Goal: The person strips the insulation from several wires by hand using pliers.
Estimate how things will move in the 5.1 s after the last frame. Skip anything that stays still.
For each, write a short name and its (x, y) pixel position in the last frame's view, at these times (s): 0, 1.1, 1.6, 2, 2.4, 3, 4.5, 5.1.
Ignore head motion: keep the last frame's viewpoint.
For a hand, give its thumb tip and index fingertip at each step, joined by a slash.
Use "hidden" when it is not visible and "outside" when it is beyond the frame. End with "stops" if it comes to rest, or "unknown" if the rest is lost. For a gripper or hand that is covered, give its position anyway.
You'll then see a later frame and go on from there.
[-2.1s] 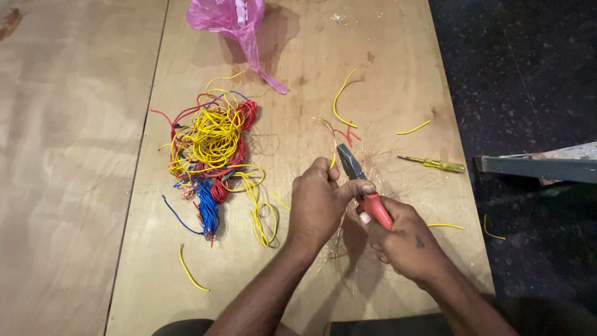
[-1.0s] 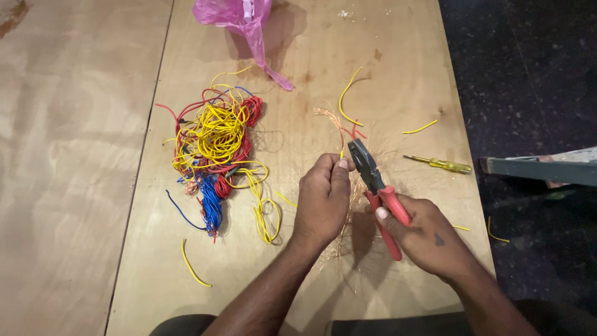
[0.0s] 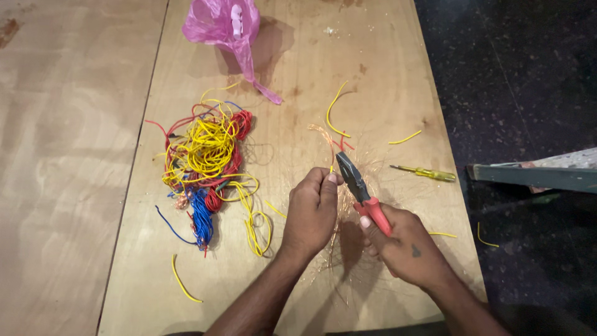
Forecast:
red-handled pliers: (366, 201) (371, 198) (369, 199) (368, 201) (366, 202) (366, 202) (368, 202) (454, 159)
yellow wire with bared copper ends: (332, 170) (331, 179) (333, 181) (333, 179) (333, 179) (333, 180) (333, 177) (377, 226)
left hand: (331, 174)/(336, 182) (338, 183)/(348, 191) (339, 185)/(349, 194) (339, 184)/(350, 192) (339, 184)/(349, 194) (340, 185)/(349, 196) (341, 182)/(350, 188) (379, 239)/(386, 248)
right hand: (362, 222)/(355, 215) (374, 224)/(367, 209) (368, 219)/(369, 202) (363, 218)/(358, 218) (364, 222)/(360, 218) (364, 223)/(363, 210) (359, 220)/(354, 225) (436, 155)/(426, 167)

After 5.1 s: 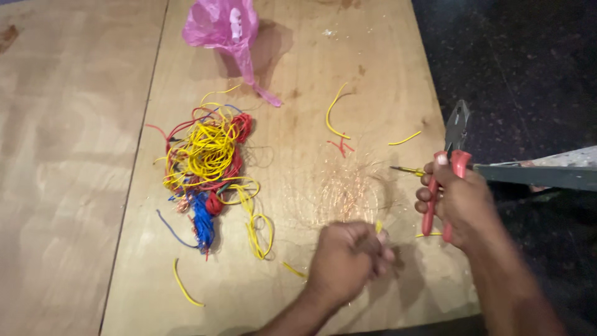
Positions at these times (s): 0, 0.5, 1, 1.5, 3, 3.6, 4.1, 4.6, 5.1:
red-handled pliers: (452, 161) (378, 216) (375, 212) (373, 208) (369, 204) (368, 209) (369, 211) (398, 193) (371, 225)
yellow wire with bared copper ends: (378, 229) (328, 180) (329, 182) (341, 189) (330, 182) (329, 181) (334, 186) (362, 202) (323, 169)
left hand: (379, 241)/(386, 251) (331, 188)/(342, 190) (333, 188)/(344, 193) (344, 197)/(349, 199) (336, 189)/(344, 190) (337, 185)/(342, 189) (374, 222)/(327, 212) (400, 214)/(356, 229) (322, 175)/(337, 175)
right hand: (434, 157)/(426, 169) (373, 232)/(370, 230) (372, 227)/(366, 223) (369, 226)/(365, 224) (369, 224)/(364, 194) (361, 222)/(370, 220) (356, 232)/(370, 237) (381, 209)/(375, 215) (371, 238)/(365, 241)

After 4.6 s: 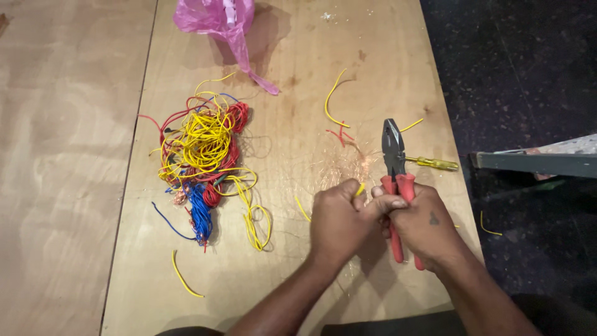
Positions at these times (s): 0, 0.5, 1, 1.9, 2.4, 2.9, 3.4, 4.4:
red-handled pliers: (397, 180) (370, 213) (372, 203) (348, 208) (368, 193) (363, 199) (364, 197) (366, 216)
yellow wire with bared copper ends: (360, 189) (320, 156) (316, 150) (301, 170) (322, 180) (336, 176) (336, 179) (322, 181)
left hand: (400, 202)/(354, 218) (319, 162)/(334, 162) (316, 157)/(332, 153) (264, 138)/(271, 132) (344, 181)/(337, 169) (320, 179)/(331, 177) (328, 185)/(336, 178) (333, 194)/(329, 195)
right hand: (380, 196)/(374, 203) (370, 227)/(364, 229) (367, 219)/(365, 229) (337, 227)/(328, 227) (365, 212)/(362, 198) (363, 221)/(359, 186) (354, 210)/(363, 200) (360, 232)/(357, 235)

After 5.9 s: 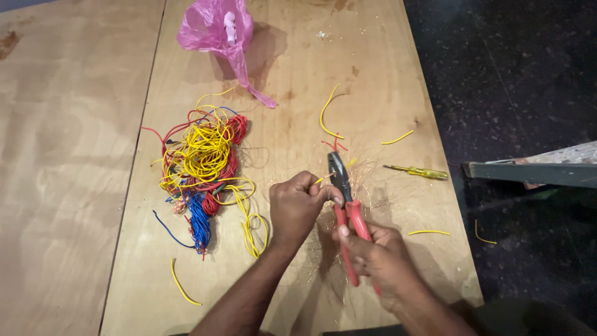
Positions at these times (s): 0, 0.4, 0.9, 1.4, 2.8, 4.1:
red-handled pliers: (347, 206) (359, 213) (355, 203) (351, 202) (354, 193) (403, 176)
yellow wire with bared copper ends: (317, 182) (328, 185) (311, 176) (311, 185) (284, 172) (373, 204)
left hand: (341, 189)/(312, 198) (356, 190)/(324, 204) (337, 181)/(306, 188) (348, 199)/(305, 203) (245, 136)/(236, 158) (375, 231)/(342, 237)
right hand: (340, 236)/(335, 235) (347, 229)/(335, 234) (349, 224)/(341, 233) (347, 229)/(354, 249) (363, 218)/(347, 208) (382, 210)/(378, 192)

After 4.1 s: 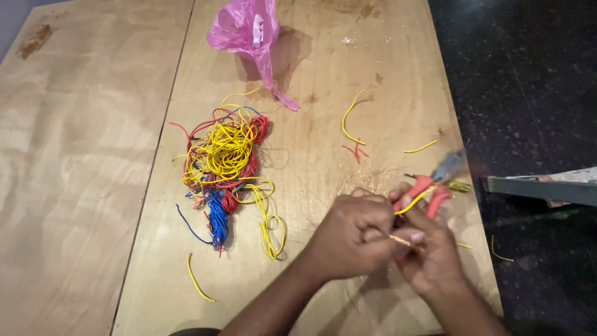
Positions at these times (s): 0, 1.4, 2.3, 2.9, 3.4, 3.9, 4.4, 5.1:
red-handled pliers: (432, 185) (471, 172) (408, 182) (385, 201) (387, 197) (391, 195) (384, 200) (414, 181)
yellow wire with bared copper ends: (401, 211) (402, 247) (346, 205) (340, 179) (356, 186) (351, 185) (350, 184) (380, 195)
left hand: (405, 238)/(370, 243) (395, 307)/(377, 303) (350, 186)/(354, 192) (351, 184)/(345, 192) (364, 196)/(361, 201) (363, 192)/(357, 197) (361, 188)/(357, 194) (382, 202)/(376, 209)
right hand: (408, 218)/(405, 199) (433, 179)/(440, 165) (407, 211)/(401, 194) (381, 230)/(381, 193) (394, 226)/(389, 200) (394, 221)/(391, 208) (392, 231)/(389, 209) (403, 198)/(394, 190)

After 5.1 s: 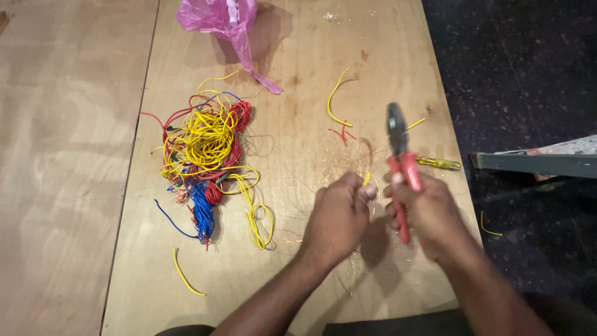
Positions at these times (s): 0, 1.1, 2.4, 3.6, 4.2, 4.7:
red-handled pliers: (402, 162) (376, 187) (373, 179) (457, 147) (371, 186) (379, 178)
yellow wire with bared copper ends: (367, 179) (284, 133) (332, 156) (294, 156) (298, 146) (316, 155)
left hand: (369, 186)/(363, 194) (286, 136)/(300, 145) (338, 161)/(344, 158) (301, 160)/(305, 163) (303, 150)/(309, 149) (321, 160)/(327, 161)
right hand: (391, 181)/(382, 173) (379, 210)/(376, 201) (374, 205)/(371, 188) (447, 161)/(436, 170) (378, 211)/(377, 197) (378, 197)/(383, 187)

